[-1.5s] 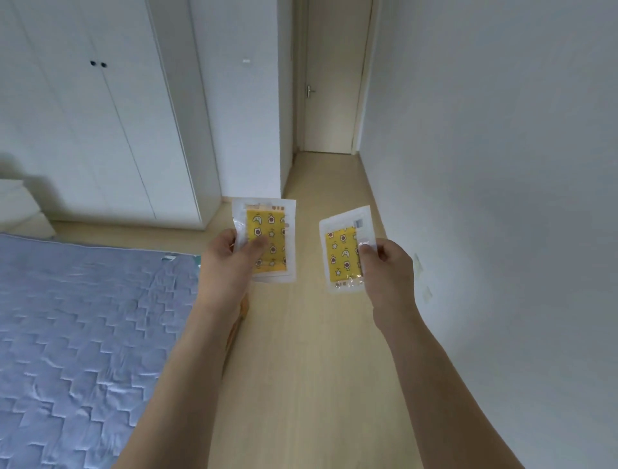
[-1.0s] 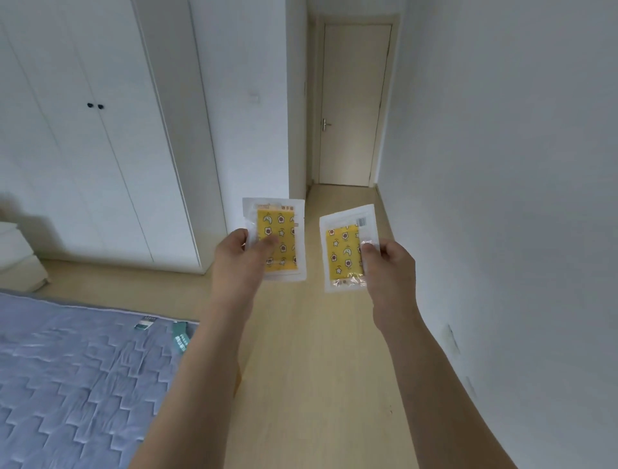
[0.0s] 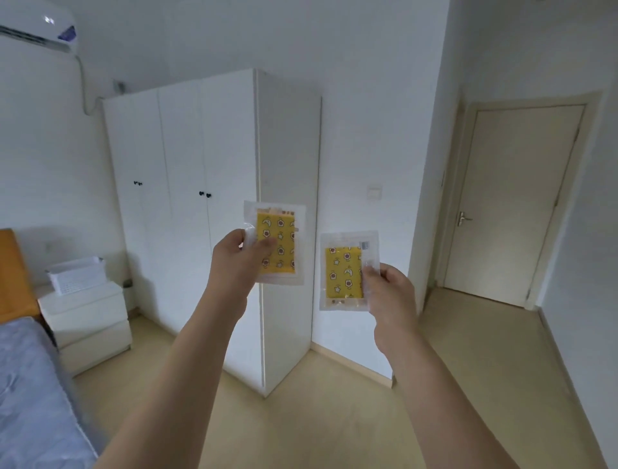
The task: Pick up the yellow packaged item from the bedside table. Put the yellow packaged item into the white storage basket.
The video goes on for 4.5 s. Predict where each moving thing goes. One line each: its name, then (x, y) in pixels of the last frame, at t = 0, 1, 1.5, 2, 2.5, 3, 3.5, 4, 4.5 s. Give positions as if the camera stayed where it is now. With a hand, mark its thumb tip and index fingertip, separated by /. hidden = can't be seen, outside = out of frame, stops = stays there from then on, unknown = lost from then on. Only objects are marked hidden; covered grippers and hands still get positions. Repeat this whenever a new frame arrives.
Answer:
yellow patterned packet with white edges: (275, 243) (208, 215) (162, 206) (124, 202) (88, 208) (76, 220) (79, 254) (91, 276) (80, 272)
yellow patterned packet with white edges: (348, 272) (236, 217) (186, 205) (145, 201) (110, 208) (100, 215) (97, 231) (100, 252) (91, 257)
left hand: (272, 241)/(268, 244) (205, 214)/(205, 214) (160, 205)/(160, 204) (121, 201)/(122, 200) (85, 207)/(84, 206) (73, 220)/(74, 220) (75, 254)/(76, 255) (88, 276)/(89, 277) (80, 270)/(84, 270)
right hand: (369, 270)/(357, 272) (242, 214)/(239, 216) (192, 202)/(189, 203) (150, 199)/(147, 199) (115, 206)/(112, 206) (103, 213)/(101, 215) (101, 229)/(99, 230) (104, 250)/(102, 251) (96, 255)/(94, 256)

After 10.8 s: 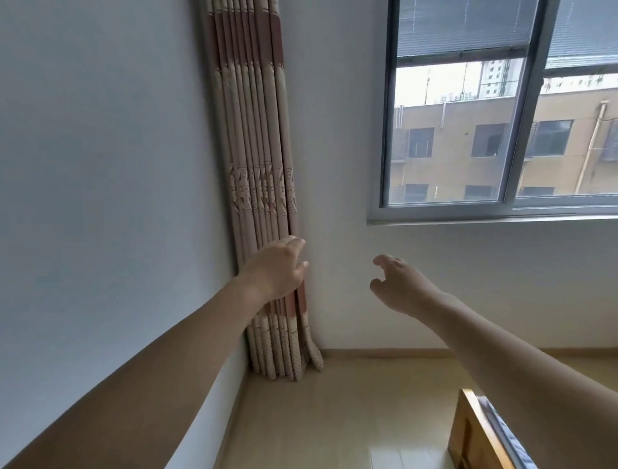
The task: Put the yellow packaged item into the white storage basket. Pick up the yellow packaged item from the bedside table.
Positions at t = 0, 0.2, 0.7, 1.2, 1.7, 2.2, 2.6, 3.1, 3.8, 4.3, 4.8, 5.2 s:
left hand: (307, 261)/(303, 237) (326, 243)/(322, 226) (355, 199)/(355, 189) (430, 197)/(432, 190) (492, 190)/(497, 184) (569, 188)/(580, 183) outside outside outside outside outside outside
right hand: (377, 280)/(374, 257) (376, 262)/(374, 246) (394, 217)/(398, 210) (456, 209)/(460, 205) (512, 202)/(519, 200) (587, 200)/(599, 198) outside outside outside outside outside outside

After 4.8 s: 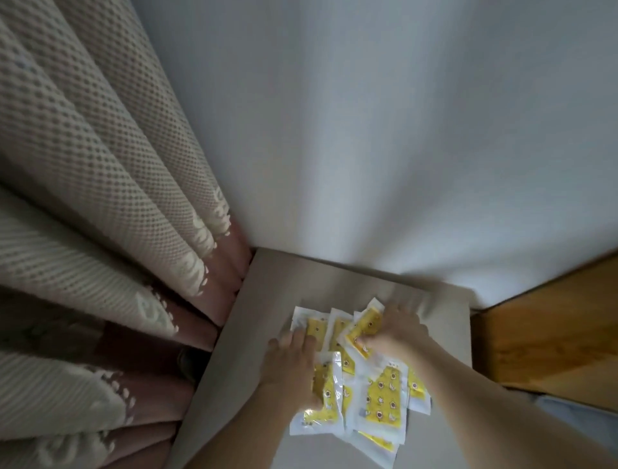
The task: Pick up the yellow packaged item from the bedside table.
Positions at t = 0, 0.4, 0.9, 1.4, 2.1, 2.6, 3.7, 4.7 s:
yellow patterned packet with white edges: (320, 394) (314, 386) (311, 371) hidden hidden hidden hidden hidden
yellow patterned packet with white edges: (366, 331) (368, 330) (400, 322) hidden hidden hidden hidden hidden
left hand: (319, 395)/(310, 333) (309, 381)/(306, 341) (303, 357)/(311, 335) unknown
right hand: (357, 338)/(390, 301) (358, 338)/(396, 303) (425, 315)/(418, 316) unknown

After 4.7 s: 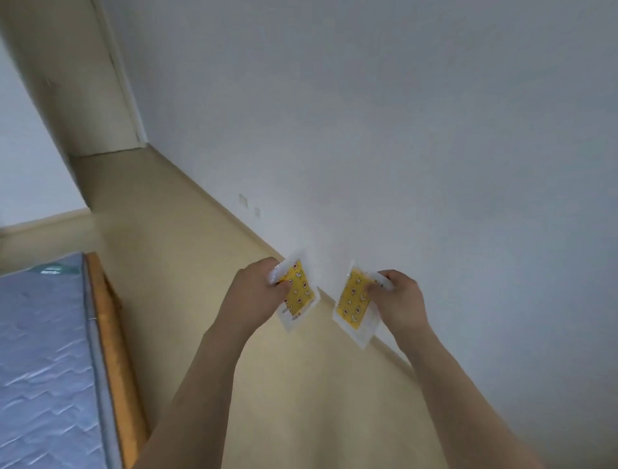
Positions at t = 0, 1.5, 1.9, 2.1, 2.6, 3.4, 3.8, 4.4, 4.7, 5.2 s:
yellow patterned packet with white edges: (295, 289) (122, 130) (102, 117) (87, 111) (33, 106) outside outside outside outside outside
yellow patterned packet with white edges: (356, 302) (150, 125) (124, 116) (109, 110) (49, 102) outside outside outside outside outside
left hand: (283, 283)/(280, 286) (115, 126)/(115, 127) (96, 114)/(95, 114) (81, 109)/(82, 108) (25, 105)/(25, 106) outside outside outside outside outside
right hand: (371, 288)/(366, 285) (154, 120)/(152, 118) (127, 112)/(126, 111) (112, 107)/(111, 107) (50, 100)/(49, 100) outside outside outside outside outside

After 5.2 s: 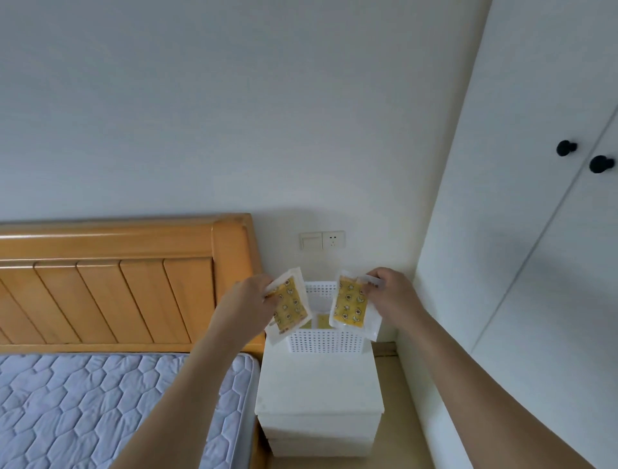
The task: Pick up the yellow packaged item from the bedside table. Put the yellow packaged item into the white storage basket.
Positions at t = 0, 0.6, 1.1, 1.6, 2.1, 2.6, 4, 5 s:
yellow patterned packet with white edges: (288, 306) (301, 273) (305, 324) (305, 333) (305, 328) (305, 328) hidden hidden
yellow patterned packet with white edges: (353, 305) (330, 277) (328, 330) (322, 335) (322, 329) (322, 329) hidden hidden
left hand: (275, 294)/(276, 301) (293, 268)/(299, 269) (302, 314)/(305, 317) (299, 324)/(302, 324) (299, 302)/(301, 303) (291, 241)/(286, 233) unknown
right hand: (365, 283)/(361, 284) (340, 270)/(334, 269) (333, 319)/(330, 319) (330, 324)/(322, 324) (330, 308)/(324, 304) (327, 247)/(323, 242) unknown

